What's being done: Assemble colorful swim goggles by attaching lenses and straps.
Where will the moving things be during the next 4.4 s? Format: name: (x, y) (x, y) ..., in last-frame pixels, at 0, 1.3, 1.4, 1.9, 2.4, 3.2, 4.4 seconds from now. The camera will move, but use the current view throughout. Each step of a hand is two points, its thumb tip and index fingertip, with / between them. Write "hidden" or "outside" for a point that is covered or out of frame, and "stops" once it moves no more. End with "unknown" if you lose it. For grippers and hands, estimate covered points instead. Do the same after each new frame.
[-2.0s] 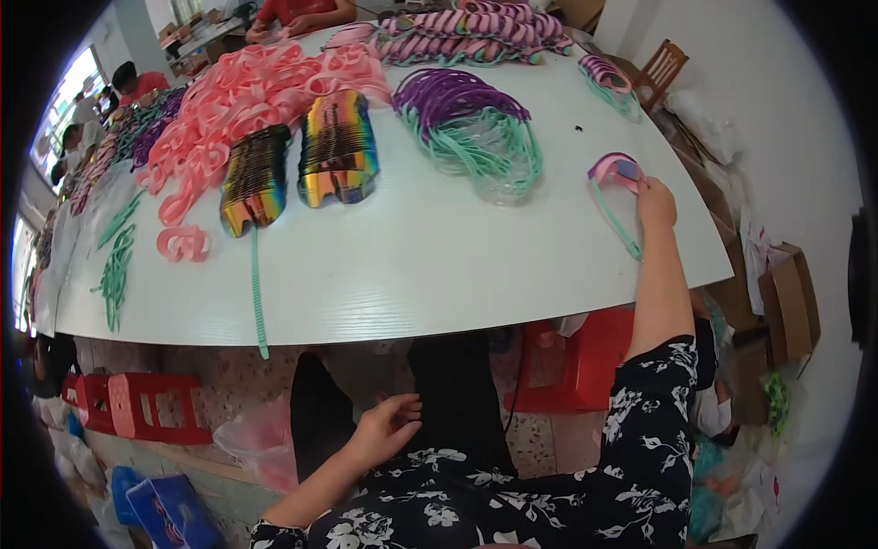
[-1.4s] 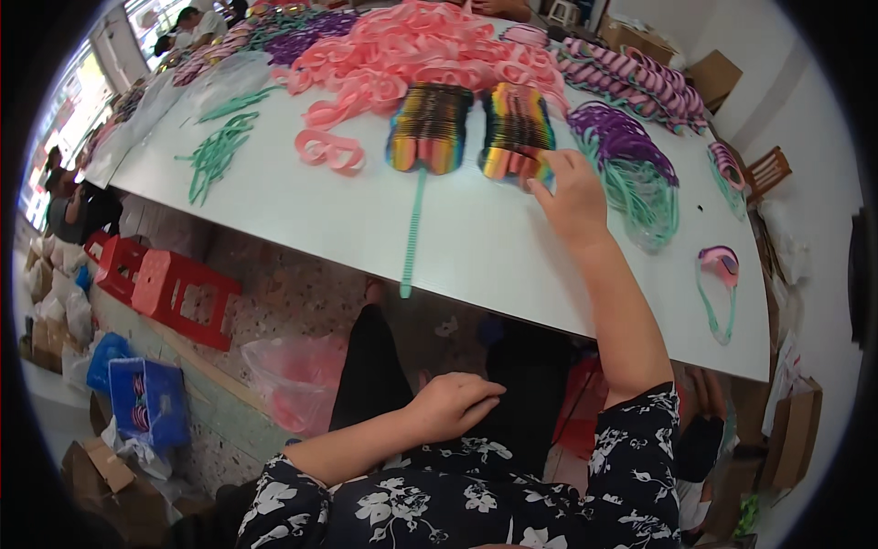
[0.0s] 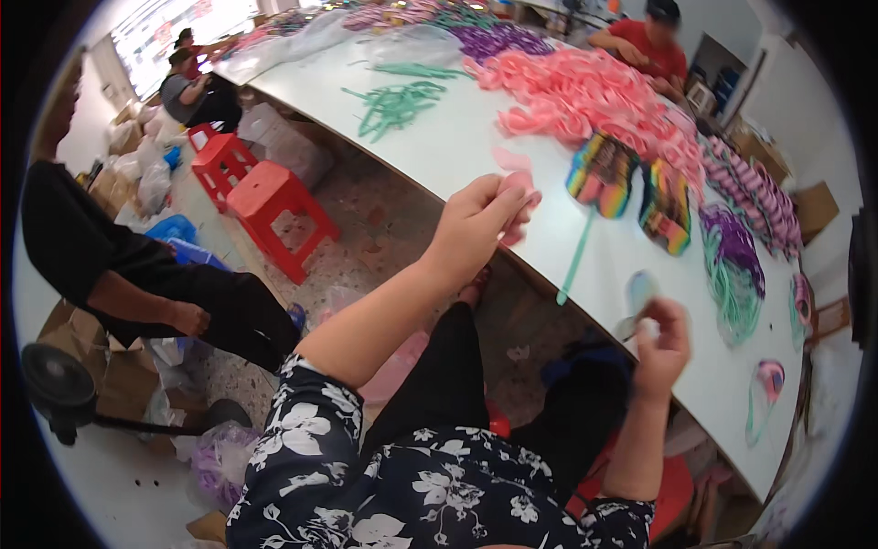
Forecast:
rainbow mirrored lens: (638, 305) (588, 410) (590, 409) (587, 412) (590, 414) (557, 409) (563, 413)
pink silicone goggle gasket: (516, 195) (540, 396) (544, 402) (543, 413) (543, 403) (541, 384) (553, 405)
left hand: (520, 184)/(525, 205) (541, 393)/(554, 361) (537, 392)/(553, 379) (541, 399)/(546, 390) (526, 347)/(525, 360) (546, 361)/(547, 365) (549, 401)/(564, 391)
right hand: (636, 324)/(650, 305) (596, 414)/(575, 394) (600, 413)/(578, 395) (599, 416)/(573, 398) (600, 415)/(578, 399) (563, 429)/(582, 411) (556, 430)/(579, 414)

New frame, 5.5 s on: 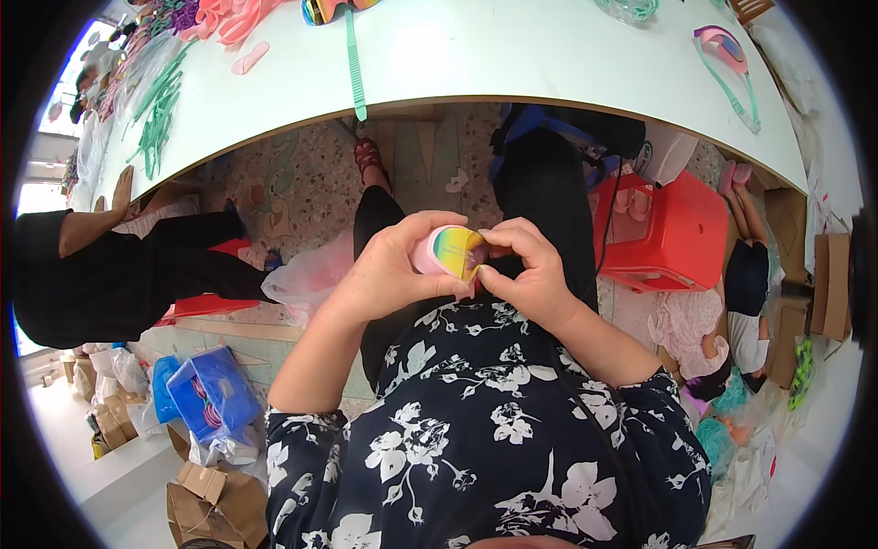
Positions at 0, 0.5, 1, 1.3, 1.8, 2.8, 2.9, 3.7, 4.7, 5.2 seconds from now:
rainbow mirrored lens: (458, 253) (461, 256) (454, 266) (455, 271) (453, 263) (448, 228) (447, 227) (447, 231) (425, 283) (443, 290)
pink silicone goggle gasket: (439, 255) (441, 257) (449, 270) (450, 278) (448, 270) (443, 246) (442, 245) (440, 246) (439, 297) (452, 304)
left hand: (466, 289)/(461, 225) (470, 293)/(471, 225) (458, 301)/(459, 239) (449, 314)/(453, 242) (444, 291)/(447, 231) (455, 257)/(451, 212) (453, 257)/(451, 212) (446, 260)/(442, 209) (429, 319)/(425, 267) (444, 306)/(418, 274)
right hand: (485, 268)/(484, 236) (489, 270)/(486, 237) (497, 270)/(497, 230) (492, 268)/(472, 243) (489, 258)/(475, 243) (485, 283)/(468, 210) (484, 283)/(465, 210) (479, 284)/(473, 221) (469, 327)/(445, 266) (466, 325)/(437, 264)

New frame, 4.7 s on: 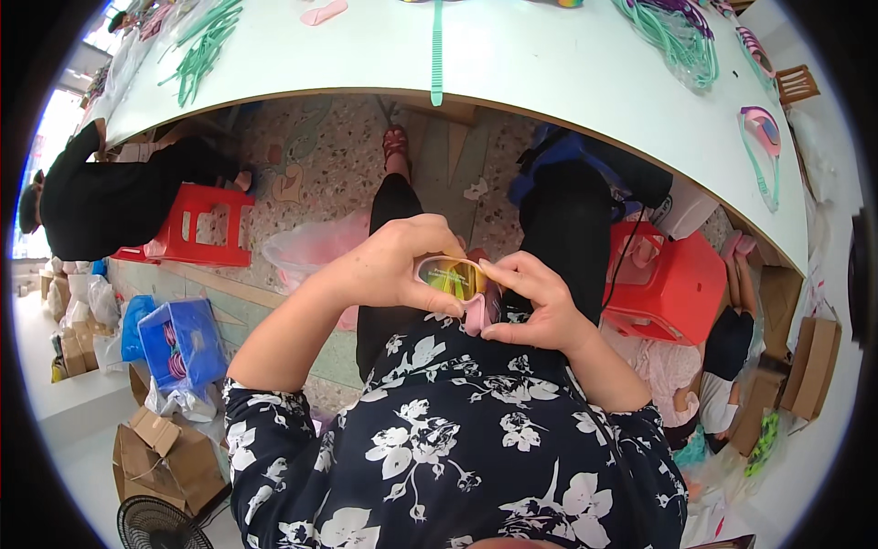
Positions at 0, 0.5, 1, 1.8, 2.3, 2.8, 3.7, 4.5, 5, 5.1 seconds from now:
rainbow mirrored lens: (456, 279) (472, 290) (487, 288) (493, 280) (498, 278) (482, 273) (493, 248) (495, 227) (507, 232) (511, 236)
pink silicone goggle gasket: (466, 295) (478, 305) (489, 305) (493, 295) (501, 292) (484, 281) (500, 261) (503, 241) (514, 245) (516, 249)
left hand: (454, 315)/(460, 264) (469, 305)/(451, 269) (478, 293)/(460, 268) (469, 286)/(457, 263) (477, 279)/(460, 260) (457, 271)/(450, 253) (469, 255)/(459, 238) (479, 241)/(461, 229) (498, 247)/(479, 231) (502, 253)/(480, 241)
right hand: (485, 331)/(480, 267) (485, 328)/(473, 263) (498, 324)/(486, 259) (531, 263)/(499, 251) (555, 273)/(519, 260) (549, 265)/(521, 257) (567, 252)/(529, 235) (530, 279)/(534, 226) (547, 260)/(536, 246) (550, 257)/(535, 251)

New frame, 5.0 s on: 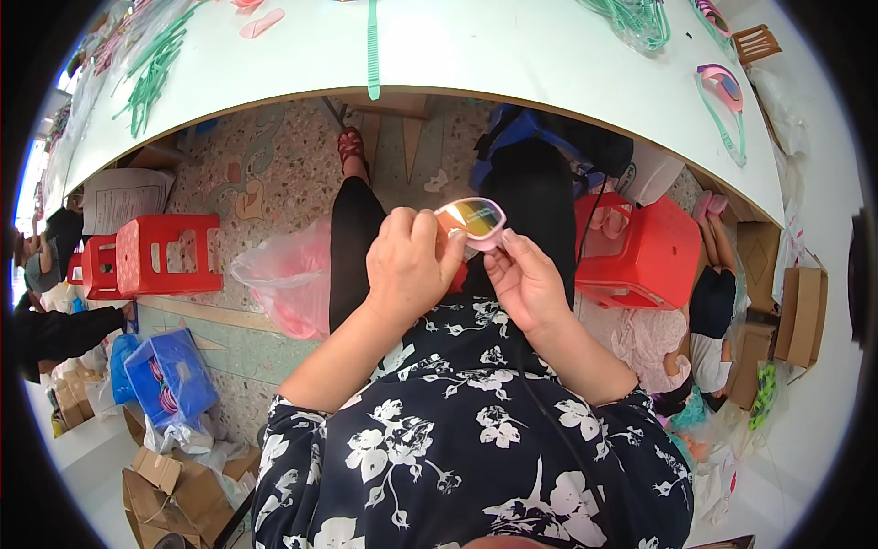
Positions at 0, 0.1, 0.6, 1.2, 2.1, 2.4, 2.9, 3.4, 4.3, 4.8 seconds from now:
rainbow mirrored lens: (464, 218) (468, 222) (487, 233) (487, 233) (489, 233) (488, 249) (513, 267) (504, 270) (485, 260) (475, 255)
pink silicone goggle gasket: (472, 231) (475, 234) (493, 245) (493, 245) (485, 238) (489, 259) (512, 279) (505, 281) (494, 269) (489, 262)
left hand: (456, 235)/(433, 221) (461, 240)/(437, 231) (478, 262)/(447, 229) (487, 268)/(448, 228) (468, 253)/(455, 222) (454, 251)/(452, 232) (484, 273)/(480, 255) (486, 276)/(468, 270) (466, 261)/(439, 249) (467, 265)/(448, 248)
right hand: (509, 242)/(495, 229) (512, 238)/(496, 235) (492, 264)/(490, 232) (477, 262)/(485, 231) (485, 242)/(470, 232) (509, 284)/(539, 248) (506, 298)/(520, 259) (502, 293)/(504, 255) (457, 253)/(461, 235) (473, 266)/(460, 232)

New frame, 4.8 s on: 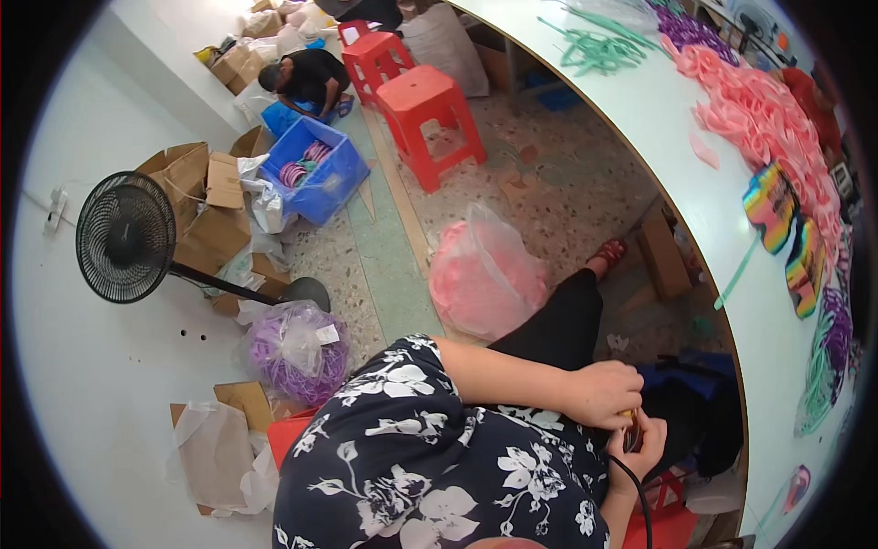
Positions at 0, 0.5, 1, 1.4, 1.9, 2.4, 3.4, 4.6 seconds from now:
rainbow mirrored lens: (631, 428) (644, 413) (659, 422) (653, 424) (638, 397) (637, 374) (662, 433) (672, 443)
pink silicone goggle gasket: (631, 441) (631, 416) (651, 413) (645, 415) (628, 391) (627, 372) (654, 426) (679, 439)
purple goggle frame with green strap: hidden hidden hidden hidden hidden (834, 352) (659, 438) (672, 442)
left hand: (625, 429)/(627, 408) (649, 337)/(645, 343) (655, 435)/(665, 425) (632, 442)/(639, 431) (628, 418)/(635, 408) (629, 398)/(634, 390) (647, 457)/(656, 447) (637, 417)/(644, 403)
right hand: (619, 430)/(641, 409) (635, 435)/(653, 427) (631, 438)/(665, 438) (633, 432)/(669, 416) (782, 410)/(782, 394) (842, 351)/(839, 350) (668, 467)/(681, 451) (685, 465)/(691, 463)

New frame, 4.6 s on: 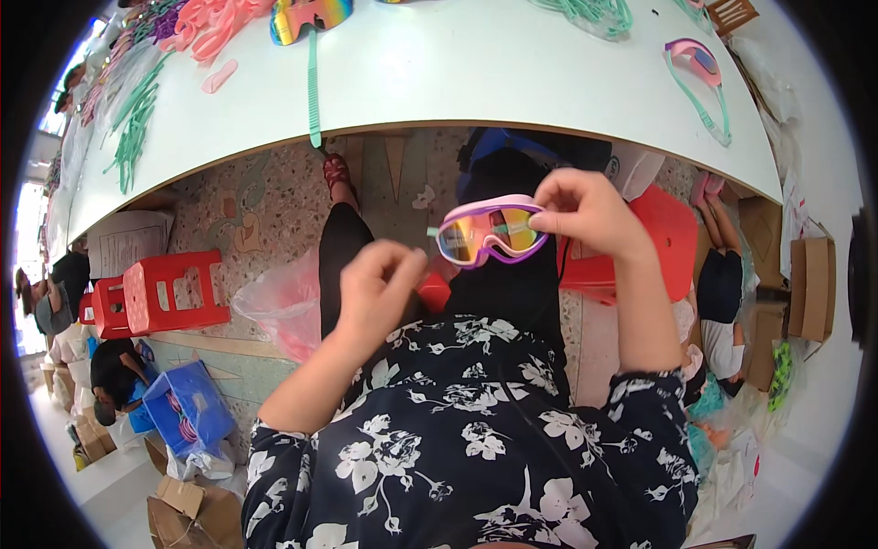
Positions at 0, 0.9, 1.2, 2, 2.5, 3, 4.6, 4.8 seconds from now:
rainbow mirrored lens: (490, 235) (512, 262) (512, 268) (504, 276) (513, 276) (507, 262) (486, 232) (486, 250)
pink silicone goggle gasket: (490, 222) (505, 256) (506, 263) (498, 263) (508, 264) (497, 252) (482, 225) (486, 247)
purple goggle frame with green strap: (488, 235) (513, 257) (514, 263) (506, 268) (514, 267) (507, 258) (485, 230) (486, 251)
left hand: (431, 268)/(425, 250) (514, 267)/(513, 231) (518, 274)/(518, 239) (488, 261)/(487, 253) (503, 254)/(501, 256) (491, 282)/(481, 268) (438, 225)/(433, 218) (453, 229)/(456, 225)
right hand: (533, 226)/(538, 213) (532, 267)/(537, 253) (531, 269)/(529, 250) (518, 274)/(515, 251) (528, 251)/(528, 252) (516, 264)/(524, 244) (503, 266)/(527, 216) (480, 292)/(518, 234)

